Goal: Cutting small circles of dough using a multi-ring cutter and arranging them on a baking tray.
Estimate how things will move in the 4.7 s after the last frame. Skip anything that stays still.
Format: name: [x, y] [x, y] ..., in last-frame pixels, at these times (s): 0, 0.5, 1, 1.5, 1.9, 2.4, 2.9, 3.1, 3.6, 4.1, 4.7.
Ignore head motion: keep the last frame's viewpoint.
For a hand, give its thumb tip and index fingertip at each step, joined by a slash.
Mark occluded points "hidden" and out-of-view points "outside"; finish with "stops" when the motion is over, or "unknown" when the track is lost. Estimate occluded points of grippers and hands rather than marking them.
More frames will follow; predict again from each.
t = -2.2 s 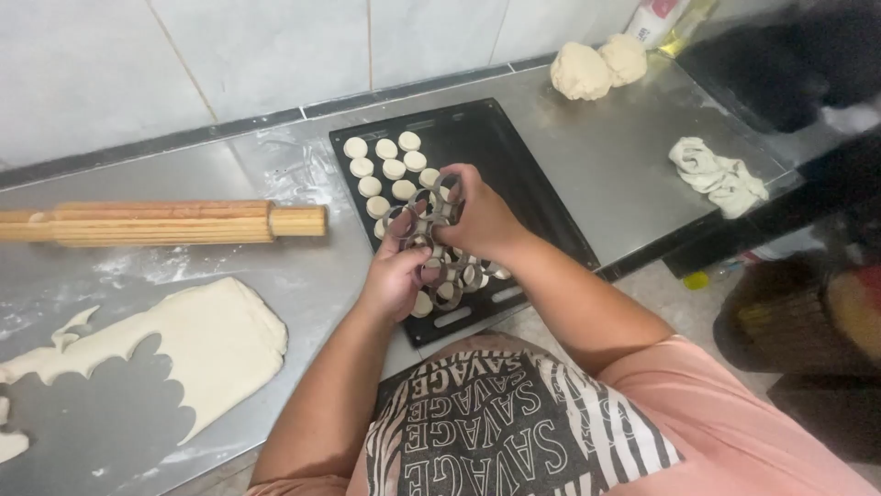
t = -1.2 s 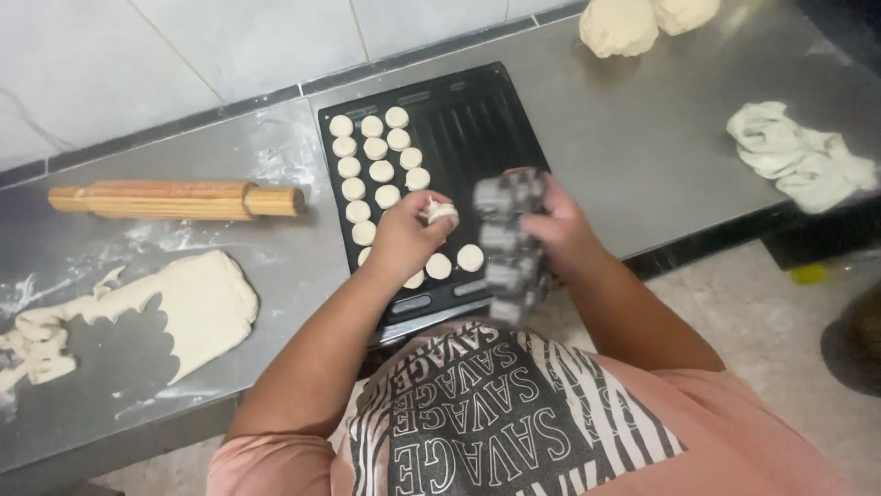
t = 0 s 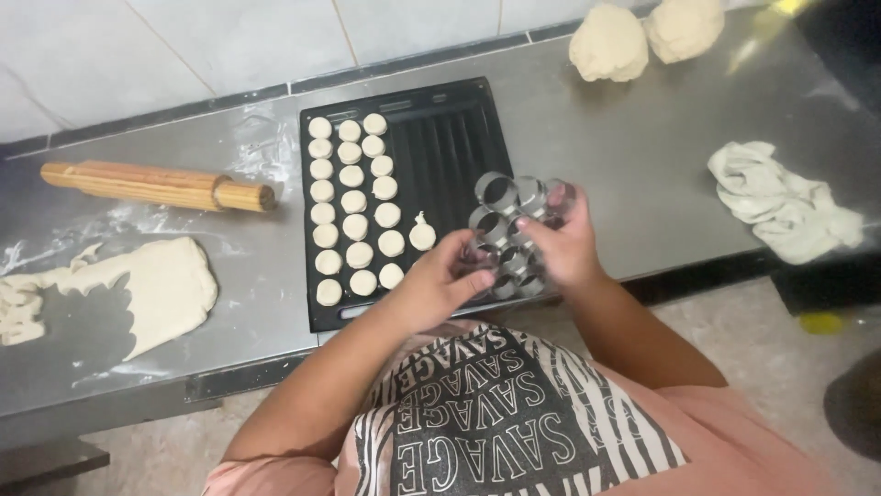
metal multi-ring dough cutter: [518, 234] [417, 282] [167, 422] [37, 446] outside outside outside outside outside outside outside
left hand: [502, 285]/[487, 246] [396, 326]/[385, 309] [152, 450]/[155, 422] [26, 472]/[38, 442] outside outside outside outside outside outside outside
right hand: [509, 226]/[544, 191] [440, 269]/[435, 225] [172, 431]/[164, 384] [30, 472]/[43, 414] [18, 391]/outside outside outside outside outside outside outside

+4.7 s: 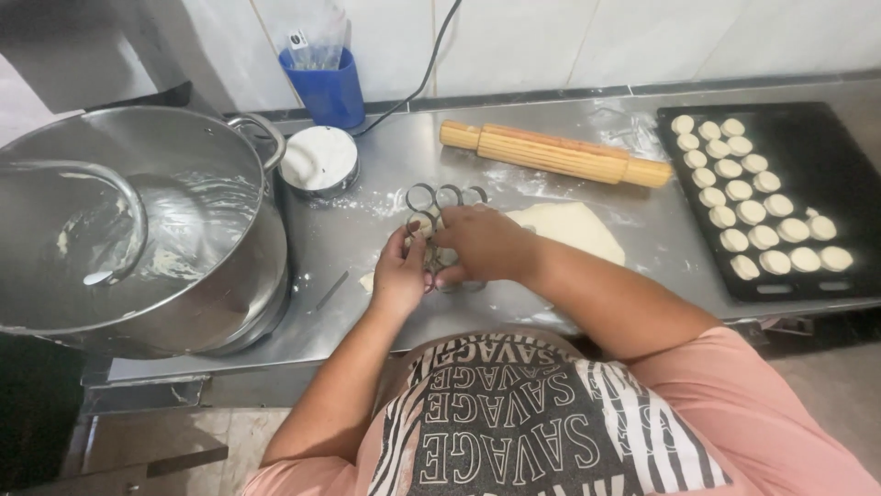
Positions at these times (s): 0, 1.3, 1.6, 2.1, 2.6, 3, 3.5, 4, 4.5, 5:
metal multi-ring dough cutter: [446, 237] [448, 242] [513, 235] [688, 271] [581, 246] [576, 248] [579, 250] [583, 244] [578, 244] [575, 246]
left hand: [418, 238]/[421, 229] [426, 251]/[429, 243] [481, 269]/[480, 250] [498, 255]/[496, 232] [532, 272]/[523, 237] [532, 288]/[523, 259] [530, 285]/[523, 260] [528, 271]/[523, 241] [534, 233]/[545, 212] [534, 229]/[538, 224]
right hand: [438, 284]/[442, 246] [457, 258]/[450, 183] [503, 251]/[518, 169] [688, 285]/[699, 211] [592, 249]/[567, 193] [584, 250]/[563, 199] [587, 250]/[565, 200] [658, 220]/[649, 186] [609, 296]/[614, 270] [606, 283]/[615, 280]

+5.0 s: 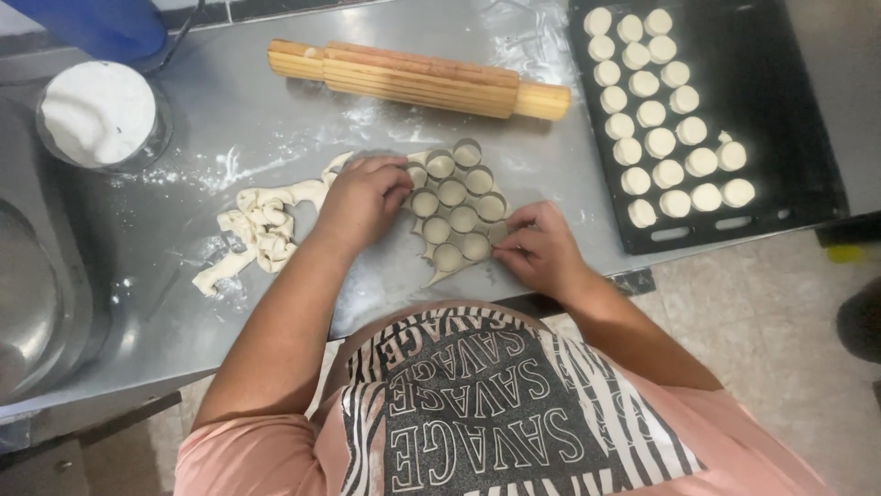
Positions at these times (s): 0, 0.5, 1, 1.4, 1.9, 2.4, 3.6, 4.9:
wooden rolling pin: [418, 80] [418, 80] [418, 80] [418, 80] [418, 80] [418, 80] [418, 80] [441, 223]
left hand: [405, 190]/[409, 184] [404, 193]/[403, 188] [448, 187]/[444, 137] [509, 201]/[477, 136] [458, 162]/[438, 120] [526, 223]/[494, 149] [539, 236]/[547, 175] [388, 288]/[344, 201]
right hand: [490, 248]/[500, 243] [492, 246]/[501, 241] [513, 201]/[516, 134] [424, 216]/[431, 148] [418, 215]/[419, 147] [463, 150]/[443, 126] [444, 163]/[444, 115] [512, 220]/[513, 138]

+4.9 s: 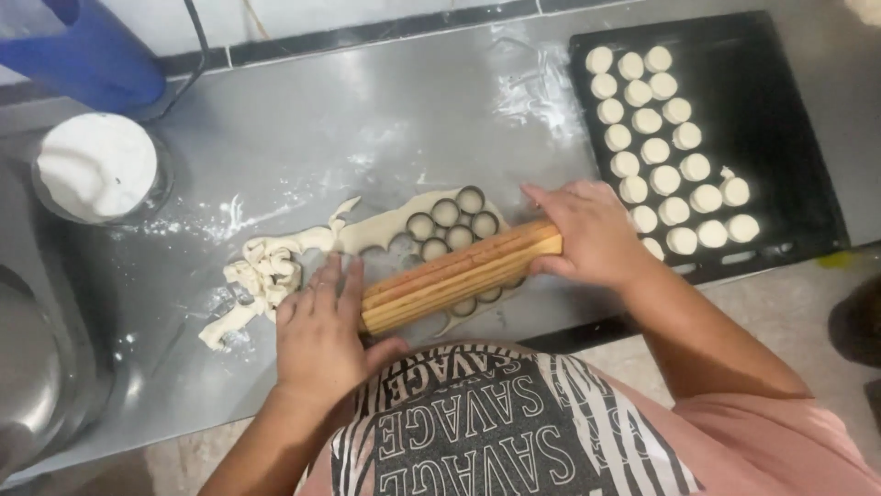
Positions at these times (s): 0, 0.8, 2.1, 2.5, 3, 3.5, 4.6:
wooden rolling pin: [454, 278] [448, 253] [442, 247] [469, 292] [461, 287] [431, 247] [417, 143]
left hand: [403, 346]/[357, 262] [399, 302]/[325, 231] [387, 278]/[313, 222] [414, 357]/[357, 297] [406, 356]/[345, 282] [371, 262]/[304, 213] [365, 175]/[348, 125]
right hand: [527, 275]/[524, 190] [514, 236]/[524, 149] [504, 214]/[511, 136] [529, 289]/[550, 208] [519, 268]/[550, 210] [479, 180]/[508, 151] [516, 290]/[519, 280]

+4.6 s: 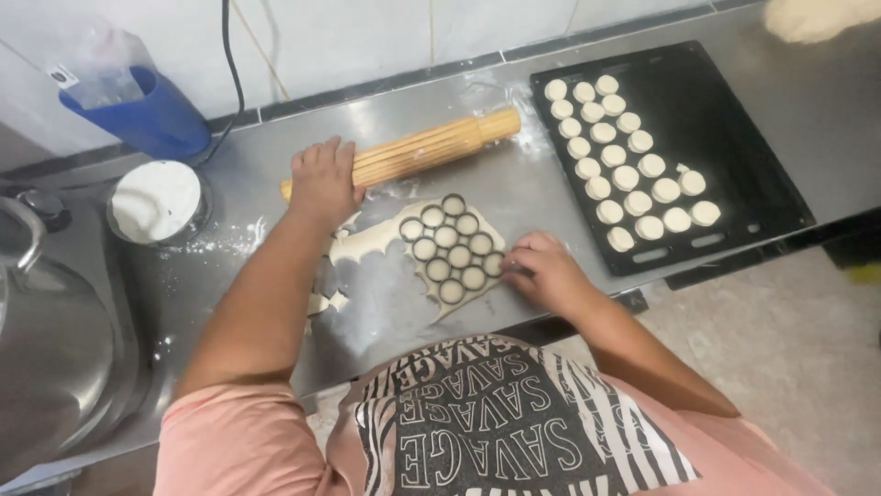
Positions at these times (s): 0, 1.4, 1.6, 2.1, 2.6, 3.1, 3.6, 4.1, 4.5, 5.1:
metal multi-ring dough cutter: [453, 248] [453, 243] [455, 240] [457, 242] [458, 245] [444, 249] [449, 248] [451, 252] [448, 253] [411, 262]
left hand: [366, 188]/[352, 148] [392, 199]/[379, 179] [412, 218]/[402, 208] [419, 202]/[406, 210] [441, 204]/[413, 210] [432, 218]/[404, 222] [418, 206]/[419, 210] [426, 204]/[432, 197] [421, 209]/[421, 199] [364, 240]/[358, 217]
right hand: [500, 276]/[502, 265] [502, 270]/[503, 266] [502, 269]/[503, 264] [497, 268]/[504, 270] [500, 273]/[506, 272] [490, 266]/[499, 261] [497, 272]/[501, 269] [496, 216]/[492, 214] [454, 198]/[451, 200] [506, 274]/[512, 265]

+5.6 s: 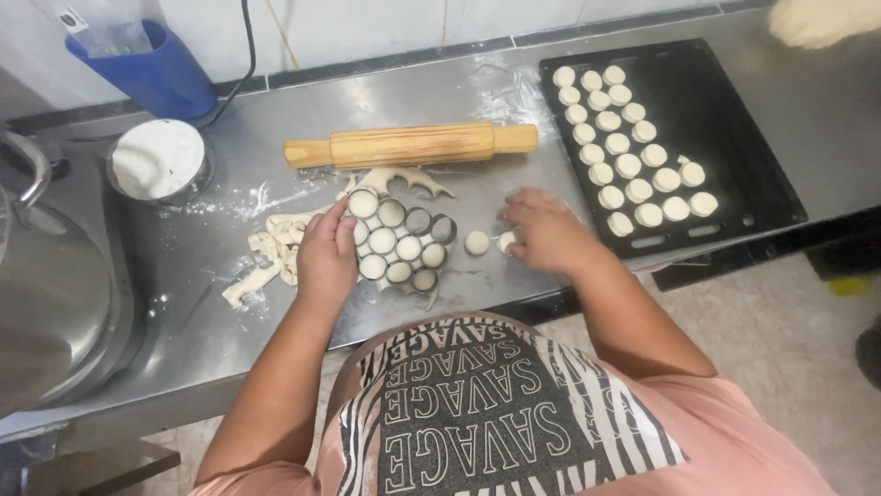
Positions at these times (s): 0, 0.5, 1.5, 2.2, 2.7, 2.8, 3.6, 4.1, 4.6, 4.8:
metal multi-ring dough cutter: [398, 241] [400, 250] [394, 258] [383, 261] [379, 265] [377, 267] [387, 263] stops
small dough circle: [509, 244] [517, 244] [502, 253] [664, 219] [683, 144] [677, 152] stops
small dough circle: [476, 242] [476, 242] [476, 242] [476, 242] [476, 242] [476, 242] [477, 245] [590, 147] [667, 124] [662, 117]
left hand: [345, 216]/[344, 199] [362, 236]/[351, 219] [349, 265]/[338, 235] [340, 269]/[329, 244] [339, 278]/[311, 251] [340, 281]/[312, 255] [340, 274]/[323, 253] stops
right hand: [511, 251]/[505, 218] [533, 251]/[534, 241] [505, 263]/[502, 249] [667, 222]/[660, 205] [694, 143]/[689, 134] [689, 146]/[680, 140] [478, 238]/[478, 230] [582, 157]/[586, 136] [662, 122]/[662, 123] [651, 116]/[656, 103]

